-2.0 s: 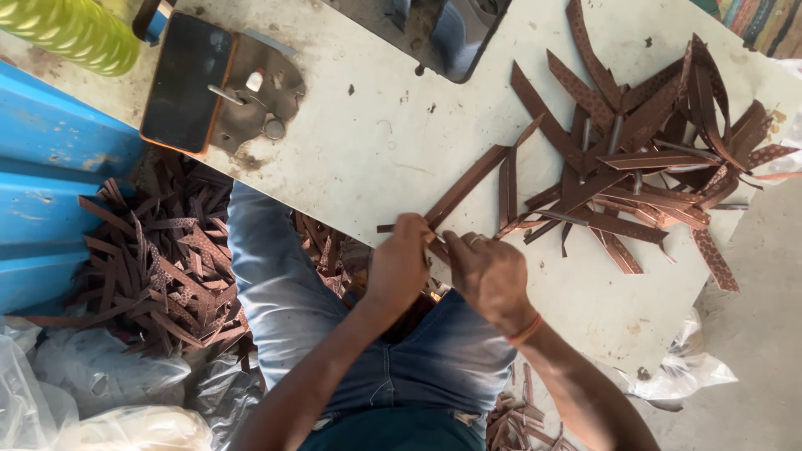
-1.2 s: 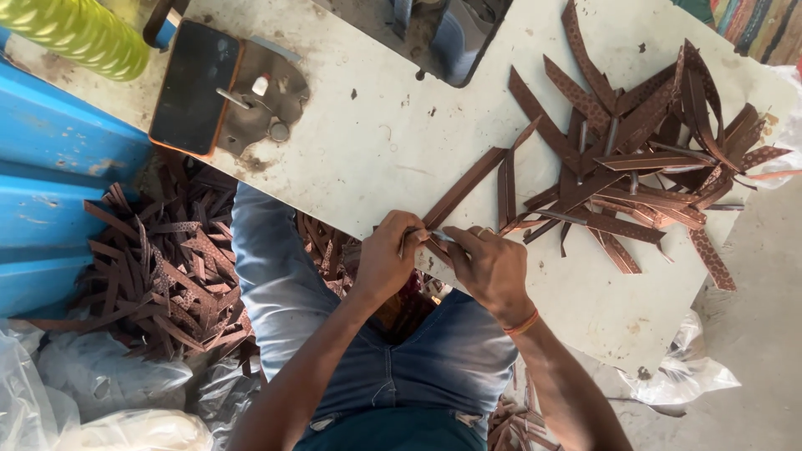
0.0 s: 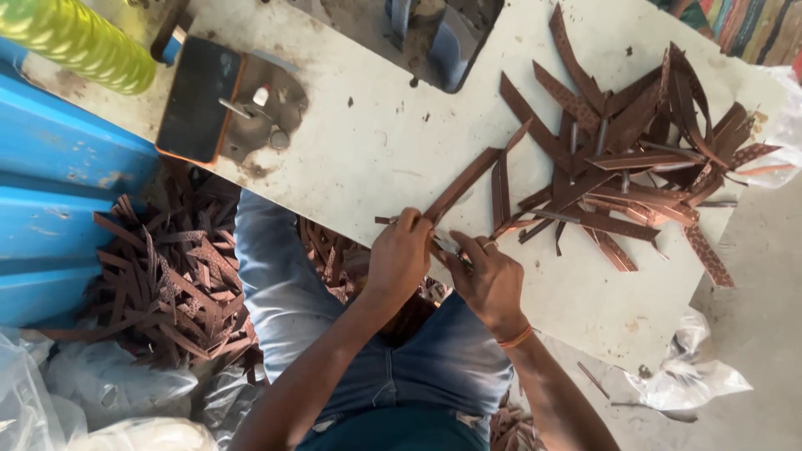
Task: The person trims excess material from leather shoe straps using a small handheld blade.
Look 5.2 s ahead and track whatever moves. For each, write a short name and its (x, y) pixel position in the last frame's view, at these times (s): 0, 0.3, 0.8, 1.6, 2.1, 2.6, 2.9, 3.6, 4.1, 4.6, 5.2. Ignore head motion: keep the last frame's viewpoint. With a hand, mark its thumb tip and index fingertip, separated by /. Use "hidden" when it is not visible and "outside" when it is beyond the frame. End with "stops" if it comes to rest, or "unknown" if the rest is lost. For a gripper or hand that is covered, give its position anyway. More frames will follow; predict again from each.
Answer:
small thread snips: (456, 252) (456, 247) (443, 235) (439, 235) (434, 230) (438, 237) (433, 237) (433, 237) (433, 262) (511, 220) (467, 278)
brown V-shaped shoe strap: (452, 195) (452, 196) (453, 195) (447, 192) (446, 189) (447, 195) (446, 196) (448, 199) (433, 207) hidden hidden
brown V-shaped shoe strap: (500, 197) (500, 197) (500, 197) (500, 197) (500, 197) (500, 197) (500, 197) (500, 197) (500, 197) (496, 191) (439, 226)
left hand: (431, 233)/(425, 227) (416, 226)/(409, 231) (419, 229)/(411, 226) (401, 218)/(401, 218) (403, 221)/(402, 218) (404, 222)/(398, 219) (394, 215)/(392, 216) (369, 214)/(375, 208) (369, 279)/(373, 278) (376, 274)/(376, 269) (432, 269)/(439, 262)
right hand: (442, 249)/(453, 231) (446, 249)/(456, 232) (440, 238)/(442, 224) (429, 238)/(435, 226) (431, 232)/(434, 222) (430, 239)/(435, 225) (430, 239)/(433, 231) (424, 235)/(434, 228) (412, 268)/(425, 236) (494, 220)/(516, 190) (446, 273)/(455, 236)

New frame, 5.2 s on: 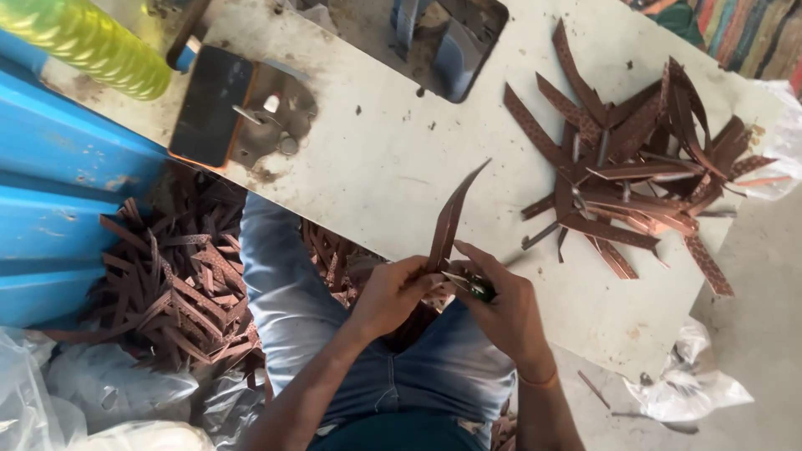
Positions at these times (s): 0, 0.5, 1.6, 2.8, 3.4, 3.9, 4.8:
small thread snips: (472, 284) (471, 246) (454, 246) (459, 251) (452, 249) (454, 245) (444, 245)
brown V-shaped shoe strap: (444, 233) (435, 204) (452, 202) (454, 212) (449, 213) (445, 215) (438, 211)
left hand: (436, 275)/(444, 268) (433, 233)/(422, 231) (430, 255)/(436, 232) (431, 238)/(433, 236) (432, 240)/(433, 236) (424, 238)/(425, 236) (424, 239)/(424, 234)
right hand: (451, 279)/(460, 243) (456, 250)/(465, 228) (435, 247)/(436, 233) (459, 259)/(467, 244) (454, 253)/(457, 244) (459, 249)/(458, 241) (447, 251)/(445, 237)

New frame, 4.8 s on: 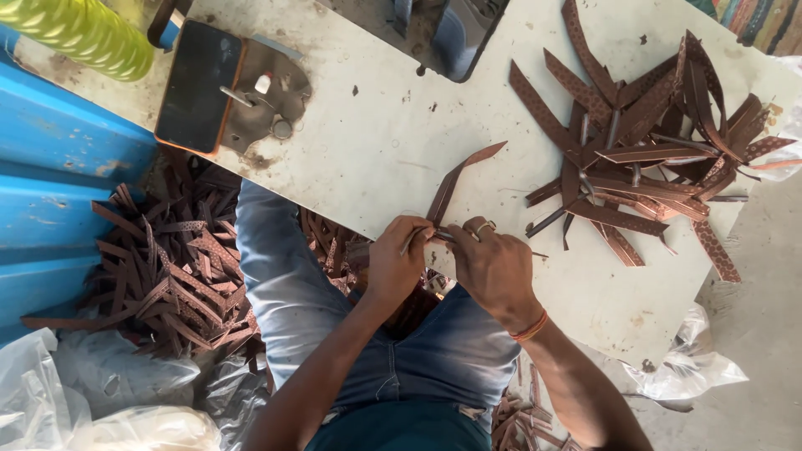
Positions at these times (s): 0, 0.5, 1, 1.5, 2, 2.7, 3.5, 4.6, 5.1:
small thread snips: (447, 236) (455, 241) (447, 237) (469, 251) (481, 257) (447, 227) (450, 225) (452, 222) (445, 223)
brown V-shaped shoe strap: (441, 200) (440, 201) (442, 200) (446, 197) (459, 205) (450, 194) stops
left hand: (426, 228)/(427, 224) (421, 228)/(424, 225) (423, 227)/(424, 226) (433, 224)/(427, 222) (428, 216)/(423, 221) (428, 212)/(423, 216) (428, 213)/(422, 215) (422, 207)/(419, 211) (421, 206)/(418, 208)
right hand: (450, 242)/(448, 227) (455, 247)/(459, 235) (450, 244)/(450, 234) (456, 251)/(471, 233) (477, 258)/(483, 240) (440, 226)/(449, 215) (445, 226)/(451, 217) (446, 224)/(450, 216) (443, 226)/(444, 220)

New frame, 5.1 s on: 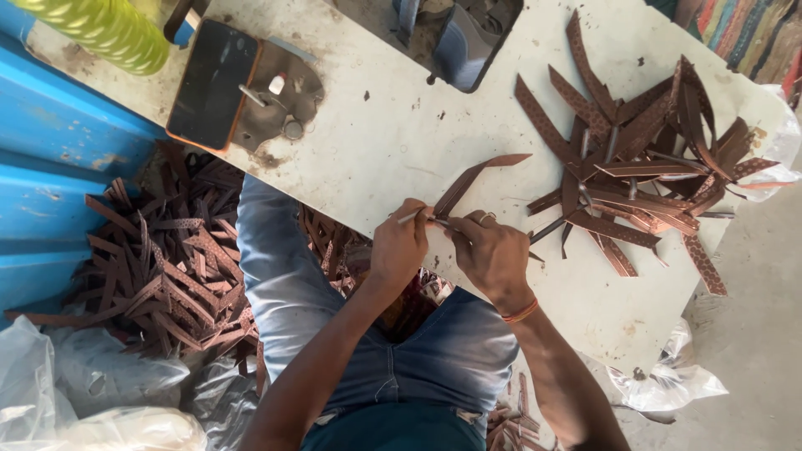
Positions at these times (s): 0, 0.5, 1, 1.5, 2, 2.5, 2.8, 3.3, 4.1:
small thread snips: (451, 227) (452, 228) (450, 229) (452, 227) (451, 227) (447, 224) (439, 224) (459, 251) (383, 306)
brown V-shaped shoe strap: (452, 195) (451, 194) (449, 194) (451, 193) (447, 193) (444, 189) (440, 191) (443, 207) (372, 229)
left hand: (427, 210)/(424, 212) (426, 214)/(422, 215) (420, 208)/(417, 211) (421, 207)/(416, 210) (417, 207)/(415, 210) (418, 212)/(414, 213) (412, 205)/(413, 210) (397, 209)/(406, 218) (368, 286)/(369, 293)
right hand: (449, 229)/(451, 224) (445, 228)/(450, 220) (449, 232)/(450, 220) (448, 233)/(449, 220) (446, 232)/(450, 219) (441, 228)/(446, 216) (439, 226)/(439, 217) (439, 251)/(456, 227) (359, 307)/(362, 278)

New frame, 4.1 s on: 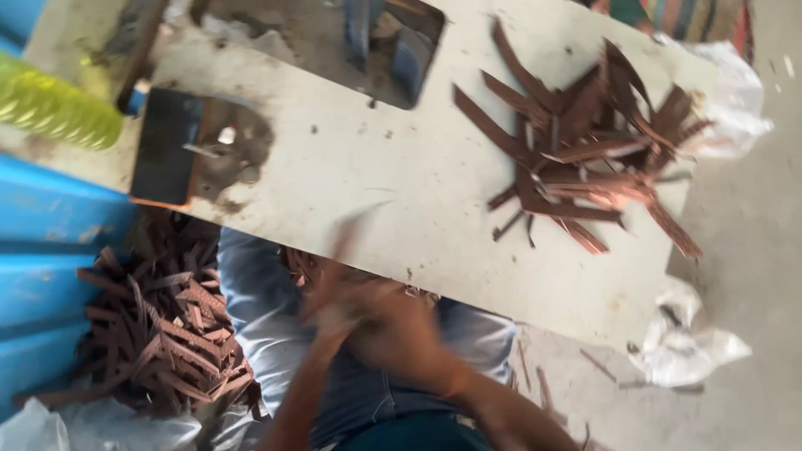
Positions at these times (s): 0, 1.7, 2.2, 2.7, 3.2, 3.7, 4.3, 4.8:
small thread snips: (363, 319) (535, 211) (538, 211) (603, 228) (495, 256) (462, 279) (472, 261) (447, 230)
brown V-shaped shoe strap: (548, 209) (561, 197) (552, 191) (594, 206) (445, 261) (400, 221) (413, 215) (417, 213)
right hand: (341, 324)/(338, 296) (524, 207)/(539, 187) (531, 211)/(542, 191) (590, 205)/(594, 199) (476, 251)/(471, 240) (441, 272)/(446, 256) (450, 253)/(460, 238) (430, 229)/(448, 221)

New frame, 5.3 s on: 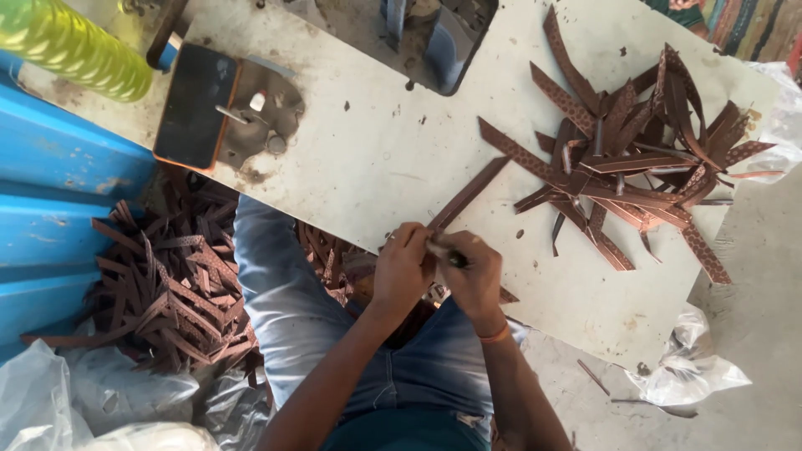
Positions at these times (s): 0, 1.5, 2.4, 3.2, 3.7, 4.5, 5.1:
small thread snips: (450, 256) (456, 242) (452, 241) (455, 237) (450, 235) (466, 261) (471, 258)
left hand: (435, 250)/(432, 235) (435, 231)/(430, 232) stops
right hand: (439, 252)/(442, 237) (459, 249)/(459, 236) (456, 247)/(456, 234) (459, 243)/(458, 230) (457, 238)/(453, 229) (446, 261)/(466, 235) (457, 260)/(469, 238)

